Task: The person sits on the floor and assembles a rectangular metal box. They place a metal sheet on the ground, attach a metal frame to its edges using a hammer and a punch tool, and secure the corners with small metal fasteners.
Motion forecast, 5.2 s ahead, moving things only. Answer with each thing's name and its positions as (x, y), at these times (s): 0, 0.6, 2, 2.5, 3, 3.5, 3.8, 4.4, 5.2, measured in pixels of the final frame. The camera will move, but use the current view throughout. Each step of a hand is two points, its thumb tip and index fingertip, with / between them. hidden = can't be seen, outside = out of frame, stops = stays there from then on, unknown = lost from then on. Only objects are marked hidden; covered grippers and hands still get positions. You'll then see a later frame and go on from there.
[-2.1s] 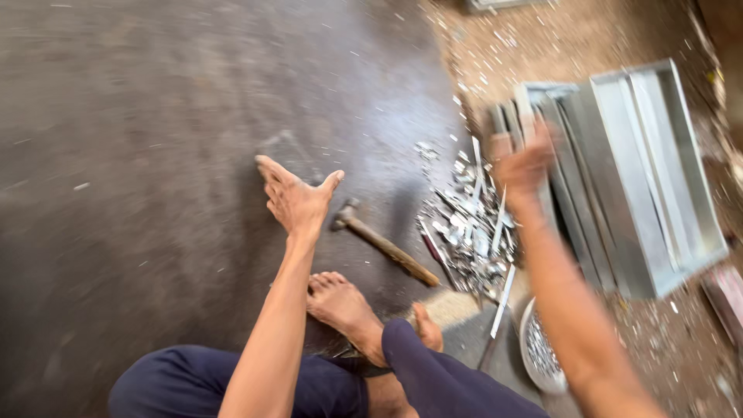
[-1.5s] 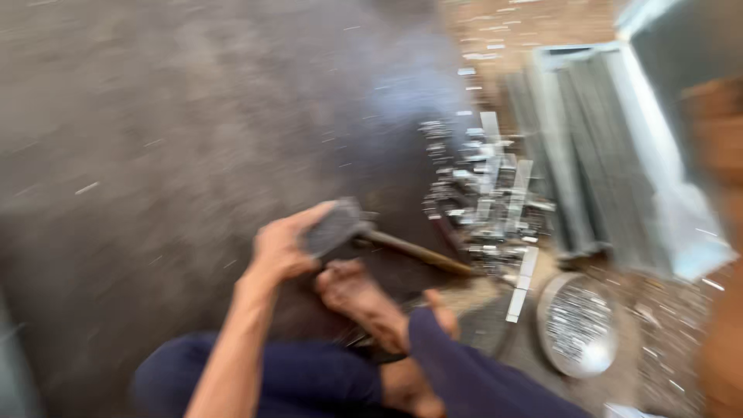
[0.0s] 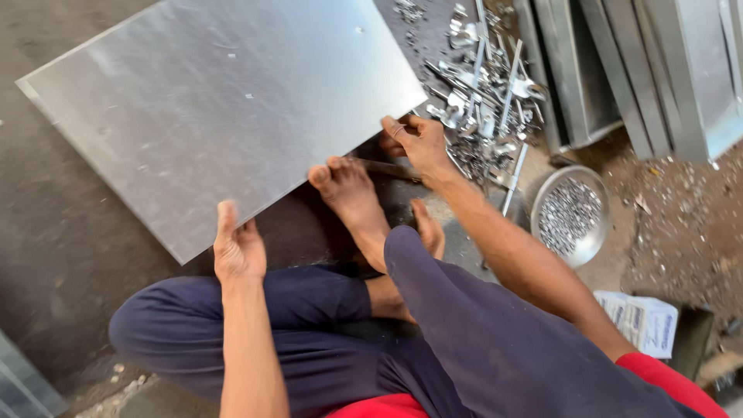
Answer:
wooden-handled hammer: (389, 170) (389, 170) (389, 170) (389, 170) (427, 171) (461, 172) (448, 171) (445, 227) (445, 227)
small shiny metal clip: hidden hidden hidden hidden (410, 156) (412, 144) (411, 141) (436, 143) hidden
left hand: (224, 213)/(226, 204) (406, 183)/(417, 168) (412, 151)/(414, 133) (414, 138)/(412, 114) (398, 157)/(404, 145) (407, 145)/(415, 142) (405, 147)/(405, 137) (415, 155)/(422, 136) (434, 146)/(434, 156)
right hand: (395, 126)/(394, 127) (463, 178)/(458, 157) (470, 71)/(468, 52) (474, 80)/(475, 65) (418, 149)/(421, 144) (462, 207)/(463, 190) (456, 198)/(462, 180) (466, 160)/(481, 136) (482, 154)/(486, 153)

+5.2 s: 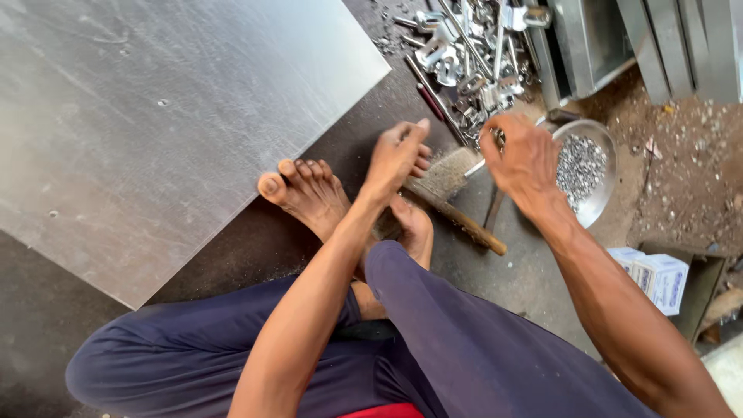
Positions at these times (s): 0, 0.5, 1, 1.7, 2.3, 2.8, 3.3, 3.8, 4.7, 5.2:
sliding latch bolt with hasp: hidden hidden outside (283, 145) (278, 216) (262, 151) (188, 156) (211, 162) (207, 149) (216, 155)
small metal bolt guide bracket: hidden hidden (189, 162) (298, 149) (306, 229) (280, 169) (202, 156) (241, 162) (249, 161) (246, 158)
small metal bolt guide bracket: hidden hidden (206, 124) (206, 124) (224, 145) (266, 124) (199, 116) (202, 138) (206, 128) (200, 117)
small metal latch staple: hidden hidden (171, 132) (171, 132) (171, 132) (171, 132) (259, 167) (273, 132) (262, 120) (267, 132)
left hand: (425, 124)/(427, 132) (256, 121)/(223, 91) (29, 188)/outside (208, 142)/(197, 126) (210, 175)/(207, 169) (162, 156)/(134, 144) (223, 195)/(214, 170) (211, 199)/(194, 183) (190, 134)/(161, 130) (182, 119)/(148, 116)
right hand: (482, 129)/(487, 125) (434, 31)/(458, 40) (448, 25)/(451, 38) (317, 152)/(313, 168) (305, 194)/(320, 212) (309, 154)/(301, 170) (241, 171)/(212, 158) (244, 141)/(228, 134) (260, 133)/(214, 128) (259, 148)/(217, 133)

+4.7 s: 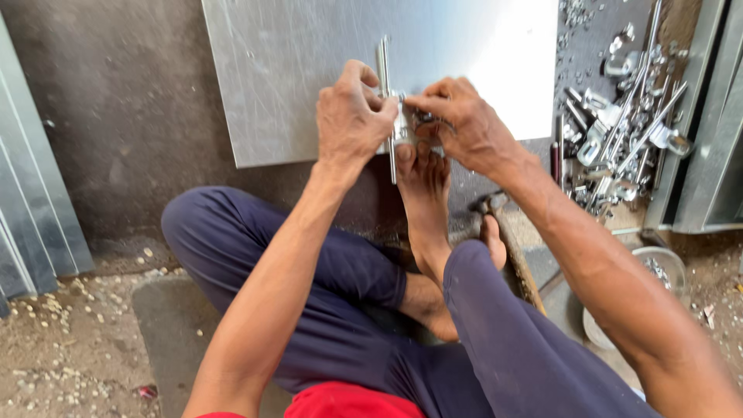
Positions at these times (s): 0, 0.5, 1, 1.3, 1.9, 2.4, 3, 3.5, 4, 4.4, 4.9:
dark red marking pen: (555, 163) (555, 163) (555, 163) (557, 151) (562, 126) (410, 132) (401, 134) (386, 135) (419, 56) (399, 52) (398, 55)
small metal bolt guide bracket: (392, 142) (393, 138) (394, 144) (401, 137) (389, 131) (382, 132) (379, 131) (379, 130) (380, 132) stops
small metal bolt guide bracket: (392, 99) (396, 88) (390, 69) (396, 61) (386, 55) (383, 54) stops
left hand: (390, 97)/(373, 82) (392, 83)/(374, 67) (395, 81)/(373, 36) (395, 131)/(375, 41) (394, 128)/(385, 39) (390, 125)/(380, 36) (391, 123)/(379, 35) (389, 121)/(379, 36) (393, 125)/(380, 39) stops
right hand: (434, 124)/(407, 102) (428, 135)/(409, 106) (478, 132)/(484, 107) (560, 159)/(567, 156) (558, 124)/(563, 119) (413, 137)/(414, 123) (402, 138)/(400, 124) (381, 145)/(377, 130) (422, 56)/(419, 49) (403, 49)/(400, 43) (392, 56)/(389, 47)

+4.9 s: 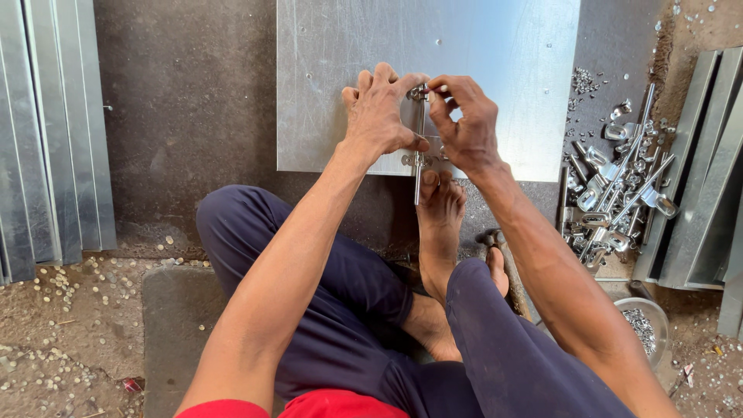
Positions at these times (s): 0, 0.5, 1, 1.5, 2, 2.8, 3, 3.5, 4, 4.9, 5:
rectangular metal sheet panel: (424, 72) (424, 72) (424, 72) (424, 72) (424, 72) (424, 72) (424, 72) (424, 72) (424, 72) (423, 123) (427, 130)
sliding latch bolt with hasp: (420, 142) (419, 158) (421, 158) (422, 156) (421, 151) (425, 140) stops
dark red marking pen: (441, 93) (435, 107) (465, 163) (479, 175) (455, 192) (471, 165) (486, 156) (477, 160) (489, 180) (480, 195) (480, 195)
small metal bolt guide bracket: (416, 160) (415, 168) (418, 172) (419, 171) (367, 202) stops
left hand: (424, 156)/(424, 83) (420, 157)/(420, 93) (425, 164)/(426, 93) (424, 163)/(419, 84) (391, 131)/(394, 130) (448, 168)/(450, 144) (449, 166)/(449, 144) (443, 164)/(447, 143) (442, 156)/(432, 103) (360, 166)/(371, 180) (327, 142)/(349, 155)
right hand: (434, 94)/(432, 86) (426, 104)/(425, 91) (483, 160)/(471, 163) (483, 160)/(468, 169) (440, 196)/(437, 186) (465, 171)/(465, 160) (478, 160)/(478, 152) (467, 154)/(466, 146) (483, 186)/(487, 186) (526, 179)/(519, 187) (543, 163)/(532, 176)

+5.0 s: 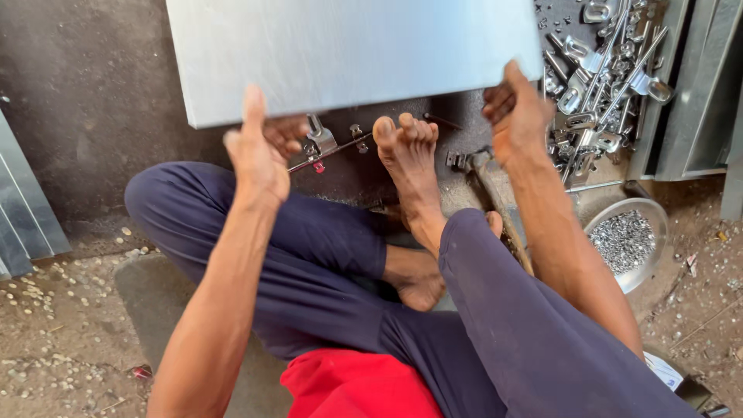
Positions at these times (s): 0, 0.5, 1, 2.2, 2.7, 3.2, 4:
rectangular metal sheet panel: (354, 46) (370, 75) (377, 66) stops
wooden-handled hammer: (499, 211) (499, 211) (499, 211) (544, 143) (466, 132) (585, 150) (548, 113)
steel punch: hidden hidden hidden (375, 78) (364, 66) (403, 69) (432, 42)
left hand: (250, 86)/(284, 97) (284, 98)/(308, 99) (358, 177)/(345, 171) (373, 90)/(377, 73) (373, 76)/(371, 65) (404, 86)/(403, 71) (430, 50)/(440, 31)
right hand: (516, 62)/(505, 82) (530, 58)/(514, 74) (515, 98)/(511, 111) (540, 208)/(534, 187) (492, 190)/(496, 182) (541, 205)/(545, 192) (546, 178)/(546, 181)

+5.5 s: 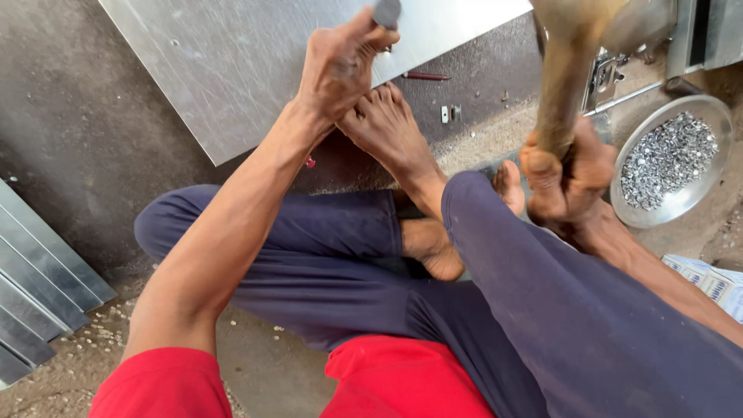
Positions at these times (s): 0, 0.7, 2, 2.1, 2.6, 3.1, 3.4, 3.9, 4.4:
wooden-handled hammer: (563, 81) outside (282, 49) (280, 43) (344, 4) (389, 56) (508, 149) (485, 153) (485, 153)
sliding latch bolt with hasp: (200, 183) (200, 183) (200, 183) (200, 183) (200, 183) (200, 183) (200, 183) (200, 183) (296, 171)
steel punch: (387, 21) (102, 99) outside outside outside outside (307, 162) (349, 206) (349, 206)
small metal bolt guide bracket: hidden hidden hidden hidden hidden hidden (270, 168) (287, 172) (303, 176)
small metal bolt guide bracket: hidden hidden hidden hidden hidden hidden hidden (318, 128) (335, 137)
left hand: (379, 38)/(389, 13) (130, 100)/(112, 72) (286, 0)/outside outside outside outside (307, 180)/(301, 164) (293, 149)/(256, 117) (310, 194)/(301, 156)
right hand: (520, 144)/(525, 140) (510, 37)/(525, 44) (417, 101)/(422, 78) (420, 93)/(428, 77) (488, 96)/(481, 74) (472, 123)/(470, 108) (547, 183)/(558, 171) (467, 58)/(454, 18) outside

